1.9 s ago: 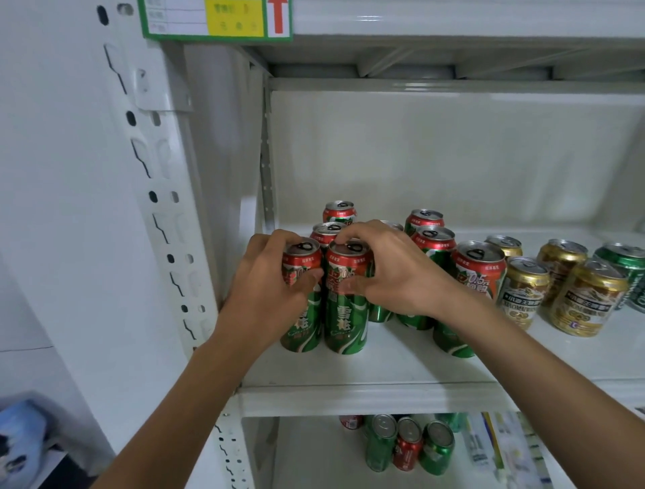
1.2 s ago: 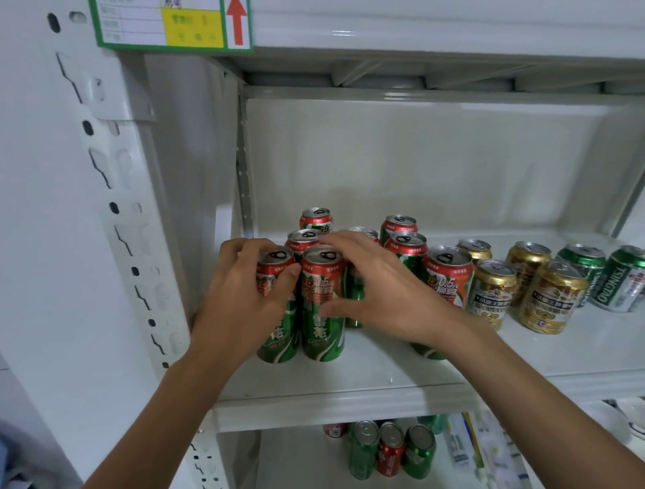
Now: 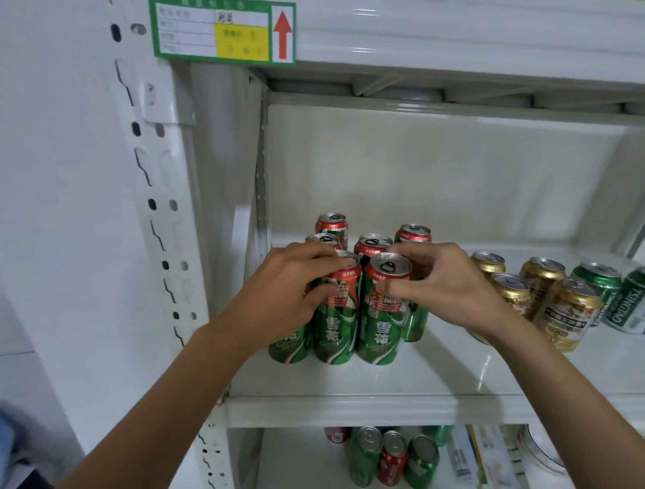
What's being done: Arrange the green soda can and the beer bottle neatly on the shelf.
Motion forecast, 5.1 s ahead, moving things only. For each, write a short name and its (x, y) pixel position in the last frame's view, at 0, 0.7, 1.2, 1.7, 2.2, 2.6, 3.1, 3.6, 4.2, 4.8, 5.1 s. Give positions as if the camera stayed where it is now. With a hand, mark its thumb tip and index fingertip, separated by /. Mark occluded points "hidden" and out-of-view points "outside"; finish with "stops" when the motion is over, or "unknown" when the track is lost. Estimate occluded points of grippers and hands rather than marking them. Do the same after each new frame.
tall green and red can: (414, 313) (414, 313) (443, 297) (448, 315) (435, 314) stops
tall green and red can: (321, 241) (321, 241) (321, 241) (321, 241) (321, 241) (321, 241) (322, 247) (323, 246) (292, 243) stops
tall green and red can: (371, 252) (371, 252) (371, 252) (371, 252) (371, 252) (371, 252) (376, 248) (380, 250) (338, 244) stops
left hand: (332, 287)/(346, 257) (347, 277)/(353, 246) (389, 285)/(400, 260) (386, 284)/(394, 263) (388, 285)/(396, 252) (344, 224)/(341, 219) (343, 236)/(321, 242) (348, 243)/(324, 244) (315, 247)/(304, 249) (337, 200)/(338, 207) (348, 234)/(344, 219)
right hand: (381, 289)/(375, 260) (419, 274)/(431, 236) (428, 291)/(440, 248) (423, 304)/(431, 262) (420, 310)/(426, 258) (435, 220)/(427, 217) (364, 254)/(367, 241) (360, 253)/(368, 255) (327, 253)/(329, 253) (393, 191)/(386, 193) (416, 246)/(405, 230)

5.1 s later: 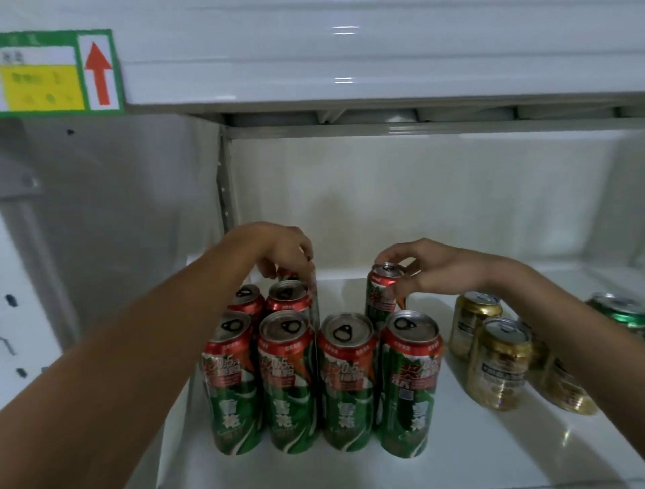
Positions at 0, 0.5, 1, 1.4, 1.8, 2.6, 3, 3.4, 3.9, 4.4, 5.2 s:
tall green and red can: (300, 279) (318, 281) (341, 292) (338, 299) stops
tall green and red can: (385, 292) (389, 290) (391, 296) (390, 299) (402, 301) (394, 307) stops
short gold can: (571, 385) (571, 385) (571, 385) (571, 385) (571, 385) (571, 385) (571, 385) (571, 385) (571, 385) (571, 385) (560, 371)
left hand: (313, 279)/(311, 260) (333, 276)/(326, 247) (345, 299)/(363, 271) (343, 301)/(365, 285) (313, 296)/(308, 284) (321, 279)/(306, 290) (331, 254)/(321, 269) (372, 260)/(359, 238) (621, 270)/(573, 213) (587, 334)/(544, 289) (537, 370)/(536, 326)
right hand: (387, 293)/(376, 272) (388, 299)/(374, 267) (401, 305)/(371, 276) (392, 299)/(366, 286) (389, 295)/(383, 310) (373, 277)/(379, 315) (381, 253)/(384, 296) (445, 246)/(446, 254) outside (608, 325)/(591, 304) (602, 376)/(566, 340)

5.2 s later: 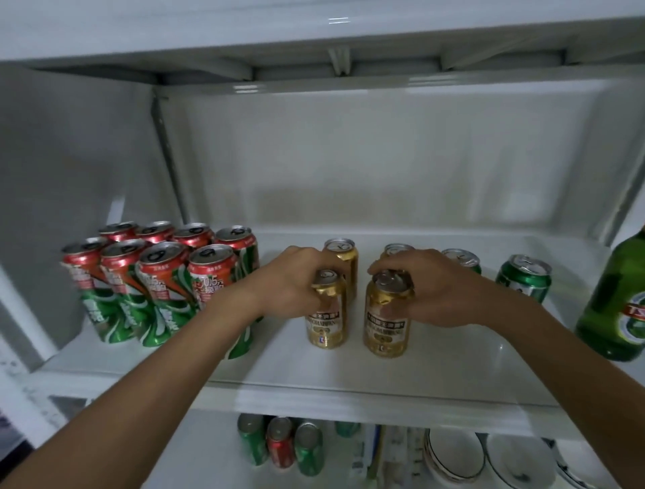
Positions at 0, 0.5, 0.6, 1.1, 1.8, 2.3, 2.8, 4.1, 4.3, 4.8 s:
short gold can: (326, 311) (326, 319) (325, 318) (325, 318) (325, 318) (325, 318) (315, 318) (311, 314) stops
short gold can: (388, 314) (373, 323) (374, 324) (374, 324) (374, 324) (374, 324) (362, 320) (375, 325) stops
short gold can: (342, 262) (342, 262) (342, 262) (337, 264) (330, 267) stops
short gold can: (397, 252) (397, 252) (397, 252) (391, 267) (376, 269) (372, 270) (365, 267) (368, 282) stops
short green Tsingtao can: (461, 262) (461, 262) (461, 262) (461, 262) (461, 262) (461, 262) (461, 262) (460, 291) (458, 290) (460, 311)
short green Tsingtao can: (523, 279) (523, 279) (523, 279) (523, 279) (523, 279) (523, 279) (523, 279) (521, 296) (524, 295) (526, 301)
left hand: (334, 303)/(353, 270) (344, 320)/(362, 274) (342, 281)/(354, 249) (351, 263)/(353, 239) (345, 261)/(350, 249) (319, 237)/(330, 235) (307, 256)/(325, 258) (493, 275)/(469, 246) (482, 282)/(462, 251) (471, 307)/(476, 262)
right hand: (380, 311)/(370, 282) (355, 323)/(338, 284) (372, 273)/(362, 242) (386, 279)/(382, 255) (384, 283)/(367, 256) (393, 256)/(376, 259) (385, 266)/(351, 275) (506, 293)/(515, 266) (515, 289)/(515, 263) (528, 294)/(516, 272)

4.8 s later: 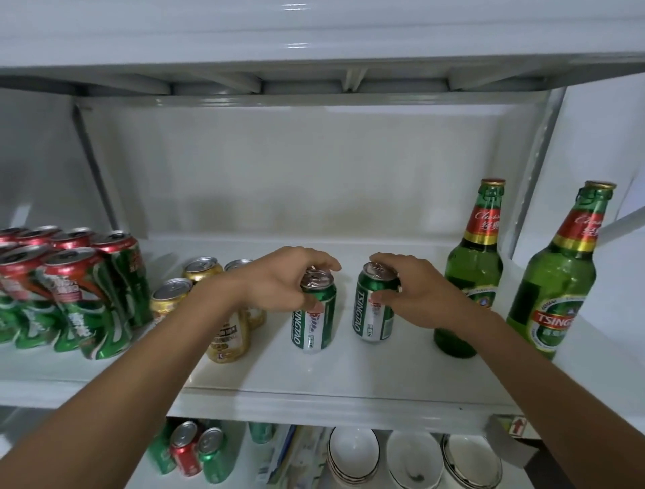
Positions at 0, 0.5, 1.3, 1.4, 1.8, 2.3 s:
short green Tsingtao can: (375, 301) (344, 314) (345, 304) stops
green Tsingtao beer bottle: (472, 272) (472, 272) (472, 272) (464, 274) (458, 272) (456, 272)
green Tsingtao beer bottle: (557, 277) (557, 277) (557, 277) (555, 281) (550, 280) (517, 275)
left hand: (320, 306)/(335, 265) (307, 311)/(330, 260) (484, 291)/(461, 225) (493, 300)/(468, 236) (486, 306)/(462, 245) (481, 302)/(461, 246)
right hand: (375, 294)/(371, 275) (344, 309)/(337, 262) (578, 287)/(603, 252) (562, 305)/(568, 261) (543, 320)/(541, 285) (510, 313)/(511, 277)

